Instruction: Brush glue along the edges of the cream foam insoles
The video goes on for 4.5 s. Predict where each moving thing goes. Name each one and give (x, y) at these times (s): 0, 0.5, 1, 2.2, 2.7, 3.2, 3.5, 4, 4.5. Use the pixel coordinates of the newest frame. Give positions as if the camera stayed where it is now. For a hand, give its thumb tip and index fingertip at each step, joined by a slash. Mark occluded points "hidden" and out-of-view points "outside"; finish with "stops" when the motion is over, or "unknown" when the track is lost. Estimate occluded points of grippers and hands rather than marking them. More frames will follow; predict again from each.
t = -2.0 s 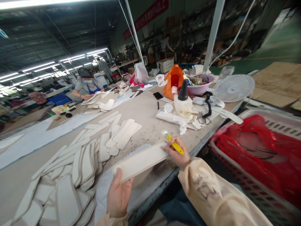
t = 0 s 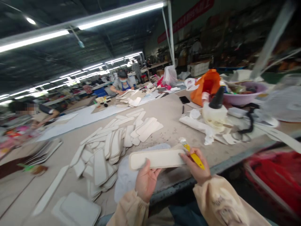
yellow glue brush: (193, 154) (195, 157) (190, 154) (204, 155) (159, 161) (177, 149) (192, 145) (157, 175) (164, 163)
layered cream foam insole: (158, 159) (110, 176) hidden (99, 166) stops
left hand: (149, 159)/(150, 153) (106, 162)/(108, 160) unknown
right hand: (183, 155)/(191, 155) (185, 157)/(193, 156) (186, 153)/(189, 155) (201, 152)/(201, 153) (157, 159)/(157, 163) (173, 145)/(176, 150) (187, 143)/(187, 144) (152, 175)/(152, 177) (162, 157)/(164, 162)

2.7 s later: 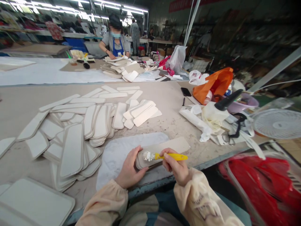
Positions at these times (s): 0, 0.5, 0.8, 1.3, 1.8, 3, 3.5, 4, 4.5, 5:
yellow glue brush: (166, 156) (185, 144) (203, 144) (161, 172) (169, 157) hidden (166, 170) (194, 149) (190, 156) (179, 167)
right hand: (165, 153)/(161, 156) (182, 140)/(181, 144) (198, 141)/(195, 141) (156, 172)/(154, 172) (168, 151)/(167, 156) unknown

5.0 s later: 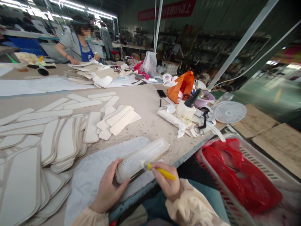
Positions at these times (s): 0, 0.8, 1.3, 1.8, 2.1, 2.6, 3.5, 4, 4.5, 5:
yellow glue brush: (158, 169) (147, 169) (157, 158) (185, 142) (189, 142) (189, 141) (189, 140) (180, 144) (172, 141) (169, 142)
thin cream foam insert: hidden hidden hidden hidden hidden (123, 118) (138, 143) (149, 155) (147, 155) (146, 157)
left hand: (127, 177)/(120, 159) (128, 179)/(120, 159) (126, 178)/(119, 160) (121, 179)/(118, 161) (115, 145)/(116, 138) (119, 132)/(119, 130) (121, 152)/(121, 155) (124, 162)/(123, 165) stops
right hand: (155, 170)/(151, 170) (145, 164)/(144, 170) (152, 155)/(151, 160) (185, 139)/(181, 139) (188, 139)/(184, 139) (189, 138)/(185, 138) (186, 140)/(181, 139) (173, 143)/(176, 143) (166, 143)/(168, 142) (164, 145)/(166, 143)

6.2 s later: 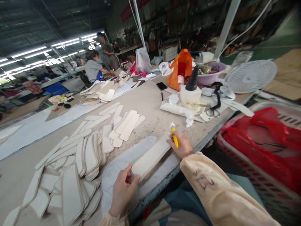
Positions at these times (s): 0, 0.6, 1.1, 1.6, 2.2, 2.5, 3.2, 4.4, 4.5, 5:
yellow glue brush: (174, 136) (178, 133) (175, 137) (180, 135) (175, 148) (176, 147) (176, 145) hidden hidden (183, 152)
beige insole backing piece: (152, 159) (151, 158) (152, 157) (150, 161) (143, 157) (144, 157) (141, 154) (145, 163) (145, 166) (146, 172)
thin cream foam insert: (151, 157) (150, 157) (152, 156) (150, 160) (143, 156) (144, 156) (140, 153) (146, 162) (146, 164) (147, 169)
left hand: (137, 176)/(132, 167) (136, 173)/(128, 166) (136, 175)/(133, 166) (128, 162)/(127, 158) (114, 147)/(115, 141) (113, 148)/(114, 141) (109, 152)/(113, 142) (113, 159)/(115, 154) (108, 163)/(113, 160) (113, 179)/(117, 178)
right hand: (169, 140)/(171, 137) (173, 138)/(174, 134) (171, 141)/(171, 138) (172, 142)/(176, 136) (167, 154)/(172, 149) (166, 153)/(173, 148) (166, 149)/(173, 145) unknown

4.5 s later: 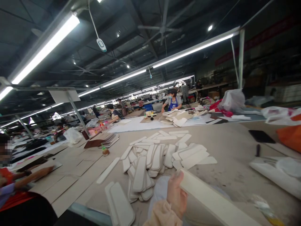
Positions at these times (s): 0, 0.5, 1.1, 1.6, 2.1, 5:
beige insole backing piece: (215, 203) (212, 212) (213, 222) outside outside (146, 164)
thin cream foam insert: (215, 203) (212, 211) (213, 222) outside outside (146, 164)
left hand: (182, 172)/(184, 173) (178, 187)/(180, 189) (178, 200)/(182, 192) (195, 221)/(197, 212) outside (177, 207)/(176, 188)

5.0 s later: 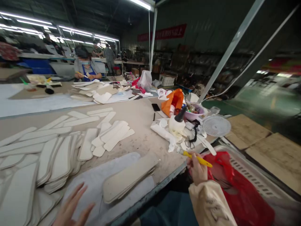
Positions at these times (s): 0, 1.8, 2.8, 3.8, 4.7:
yellow glue brush: (195, 158) (184, 154) (141, 172) (130, 188) (127, 188)
left hand: (97, 206)/(94, 186) (114, 201)/(106, 180) stops
right hand: (192, 154)/(188, 153) (185, 149)/(181, 150) (139, 170)/(138, 171) (127, 188)/(125, 189) (125, 186)/(123, 189)

